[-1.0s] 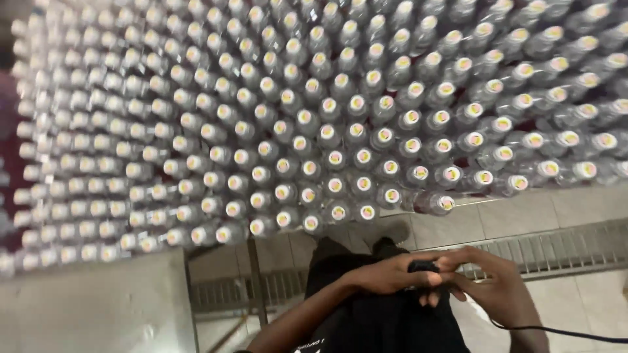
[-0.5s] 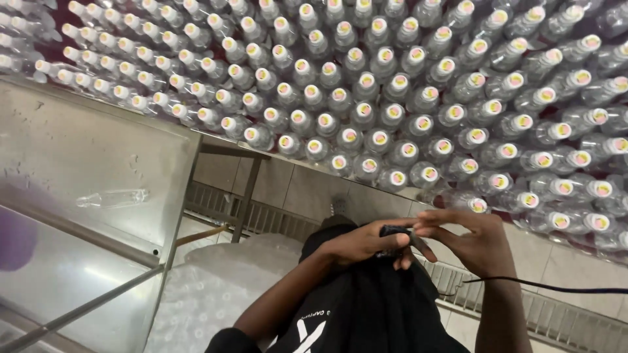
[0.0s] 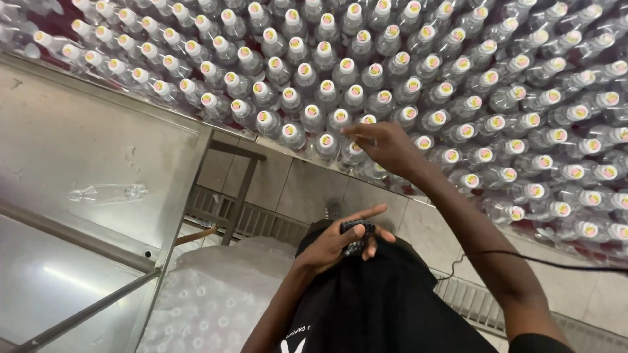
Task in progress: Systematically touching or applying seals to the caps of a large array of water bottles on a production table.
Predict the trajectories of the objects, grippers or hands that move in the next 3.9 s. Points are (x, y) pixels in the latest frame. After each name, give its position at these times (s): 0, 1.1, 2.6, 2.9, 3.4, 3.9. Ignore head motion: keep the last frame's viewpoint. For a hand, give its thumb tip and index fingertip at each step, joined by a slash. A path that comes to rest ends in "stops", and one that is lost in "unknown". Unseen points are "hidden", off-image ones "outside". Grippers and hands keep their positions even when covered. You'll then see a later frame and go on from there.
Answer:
small black patterned handheld object: (356, 237) (329, 220) (333, 218) (350, 218) (363, 232) (344, 223)
left hand: (365, 225)/(385, 207) (335, 206)/(357, 192) (333, 202)/(348, 182) (351, 202)/(364, 182) (362, 216)/(369, 197) (343, 208)/(354, 189)
right hand: (357, 138)/(344, 134) (356, 159)/(352, 152) (370, 126)/(365, 118) (370, 130)/(375, 124) (376, 130)/(374, 125) (372, 132)/(367, 116)

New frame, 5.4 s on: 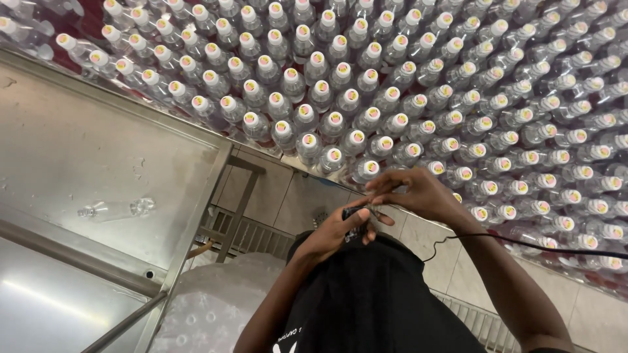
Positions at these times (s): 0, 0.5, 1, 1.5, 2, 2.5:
small black patterned handheld object: (354, 222) (336, 215) stops
left hand: (369, 209)/(381, 192) (340, 195)/(353, 185) (345, 191)/(357, 185) (340, 192)/(353, 184) (338, 193)/(352, 186) (345, 196)/(358, 190)
right hand: (374, 206)/(367, 188) (373, 172)/(365, 161) (372, 179)/(363, 166) (377, 178)/(367, 170) (381, 177)/(368, 172) (372, 182)/(367, 167)

